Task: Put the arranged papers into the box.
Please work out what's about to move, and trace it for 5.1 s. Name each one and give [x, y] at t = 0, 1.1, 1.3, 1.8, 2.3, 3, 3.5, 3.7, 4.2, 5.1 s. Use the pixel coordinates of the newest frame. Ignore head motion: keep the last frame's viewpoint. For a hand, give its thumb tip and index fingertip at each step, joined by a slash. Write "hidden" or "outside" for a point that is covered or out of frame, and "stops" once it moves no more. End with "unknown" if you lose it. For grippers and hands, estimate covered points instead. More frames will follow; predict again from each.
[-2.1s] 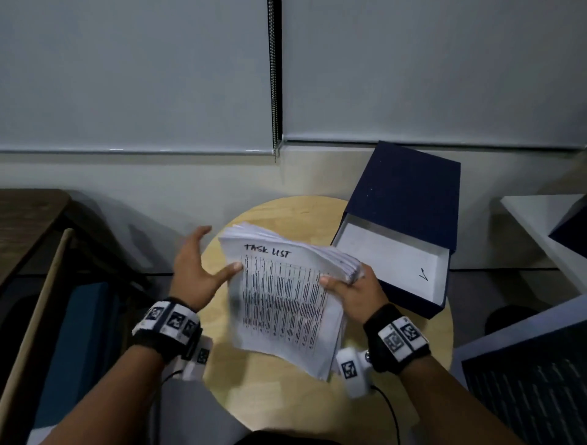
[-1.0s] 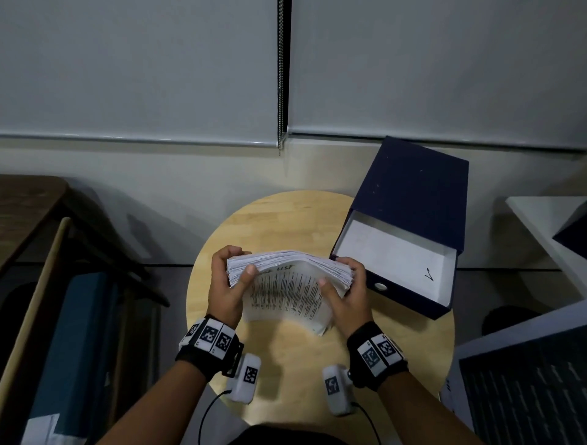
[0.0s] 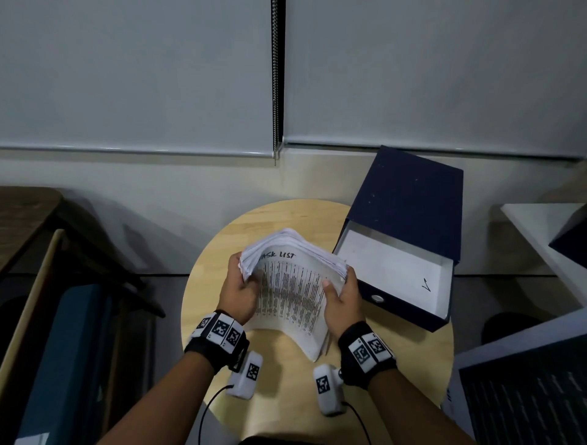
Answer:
stack of printed papers titled Task List: [292, 290] [293, 295] [291, 292] [289, 303] [289, 303] [288, 302] [289, 303] stops
left hand: [259, 272]/[255, 254] [267, 277]/[256, 265] [260, 281]/[250, 261] [253, 305]/[250, 270] [236, 307]/[245, 274] [227, 274]/[241, 266] [220, 261]/[255, 263] [226, 261]/[253, 264] [228, 263]/[255, 267] [245, 277]/[251, 262]
right hand: [325, 278]/[334, 264] [321, 284]/[335, 271] [326, 286]/[336, 270] [320, 309]/[334, 281] [327, 309]/[330, 283] stops

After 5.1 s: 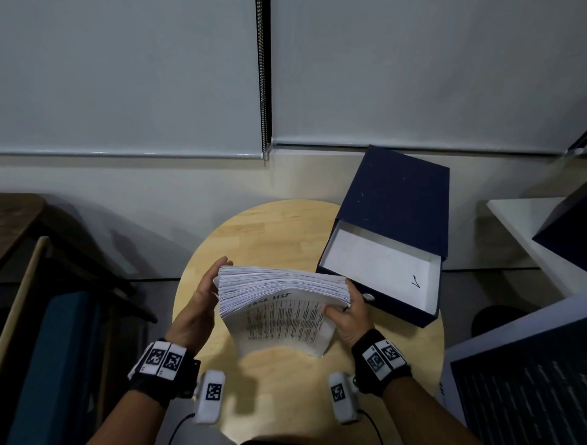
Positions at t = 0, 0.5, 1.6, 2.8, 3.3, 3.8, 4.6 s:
stack of printed papers titled Task List: [283, 307] [283, 305] [251, 333] [269, 319] [270, 316] stops
left hand: [235, 280]/[240, 265] [253, 317]/[246, 272] [261, 307]/[253, 304] [220, 324]/[210, 314] [204, 303]/[205, 308] [203, 305]/[205, 309] [215, 319]/[209, 310]
right hand: [321, 308]/[319, 284] [321, 305]/[325, 277] [306, 317]/[294, 296] [332, 329]/[337, 314] [335, 304]/[335, 304] [330, 311]/[334, 300] [332, 307]/[328, 302]

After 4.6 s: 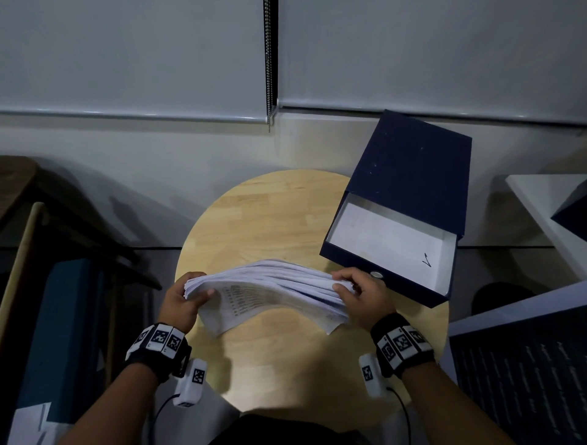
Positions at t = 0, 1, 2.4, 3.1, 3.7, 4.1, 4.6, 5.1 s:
stack of printed papers titled Task List: [271, 288] [271, 298] [280, 283] [278, 279] [273, 288] [272, 285] stops
left hand: [216, 293]/[210, 283] [212, 284]/[205, 273] [244, 240]/[227, 187] [244, 275]/[233, 262] [221, 246]/[232, 248] [207, 239]/[226, 235] [238, 260]/[228, 242] [226, 256]/[226, 246]
right hand: [338, 284]/[334, 279] [336, 292]/[327, 270] [309, 256]/[315, 225] [313, 282]/[324, 266] [318, 257]/[320, 256] [331, 250]/[323, 254] [314, 277]/[324, 257] [319, 261]/[323, 251]

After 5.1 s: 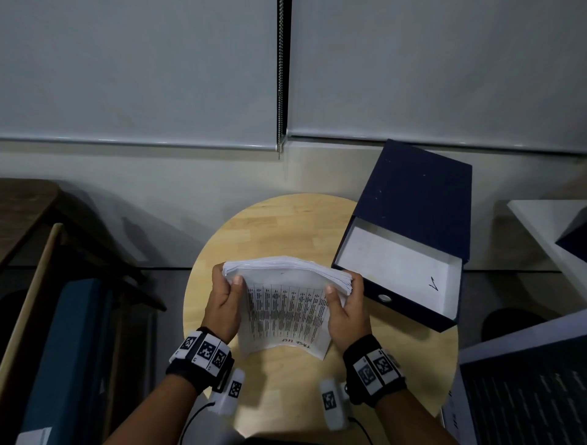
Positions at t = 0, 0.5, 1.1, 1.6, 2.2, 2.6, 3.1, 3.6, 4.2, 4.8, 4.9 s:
stack of printed papers titled Task List: [286, 303] [289, 294] [291, 288] [295, 296] [296, 298] [298, 295] [297, 296] [302, 302] [297, 292] [288, 299] [288, 299]
left hand: [240, 277]/[240, 267] [250, 285]/[239, 272] [246, 292]/[237, 269] [247, 299]/[240, 281] [245, 256]/[250, 263] [248, 245]/[255, 261] [244, 246]/[253, 270] [278, 284]/[270, 270] [273, 271]/[269, 263] [267, 294]/[256, 279] [268, 292]/[256, 277]
right hand: [329, 284]/[333, 274] [327, 289]/[337, 271] [328, 286]/[349, 270] [329, 295]/[347, 278] [344, 267]/[342, 272] [351, 261]/[338, 273] [340, 266]/[340, 268] [330, 280]/[348, 269] [331, 277]/[341, 272] [325, 290]/[333, 275] [328, 287]/[335, 275]

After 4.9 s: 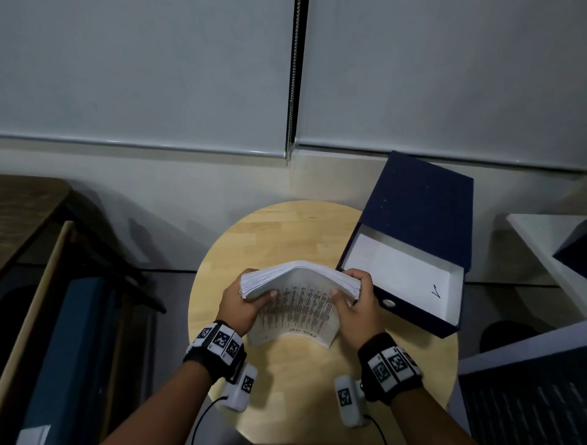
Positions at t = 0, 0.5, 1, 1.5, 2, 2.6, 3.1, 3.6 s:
stack of printed papers titled Task List: [296, 300] [297, 292] [292, 294] [291, 304] [290, 296] [289, 299] [290, 298] [301, 289]
left hand: [278, 292]/[266, 278] [273, 286]/[267, 278] [274, 295]/[264, 282] [270, 295]/[261, 275] [273, 296]/[256, 279] [242, 265]/[249, 277] [239, 262]/[248, 276] [269, 306]/[260, 288]
right hand: [335, 289]/[343, 278] [259, 303]/[265, 243] [287, 297]/[300, 244] [326, 291]/[329, 279] [317, 296]/[323, 283] [335, 273]/[328, 278] [310, 292]/[325, 276] [344, 249]/[351, 238]

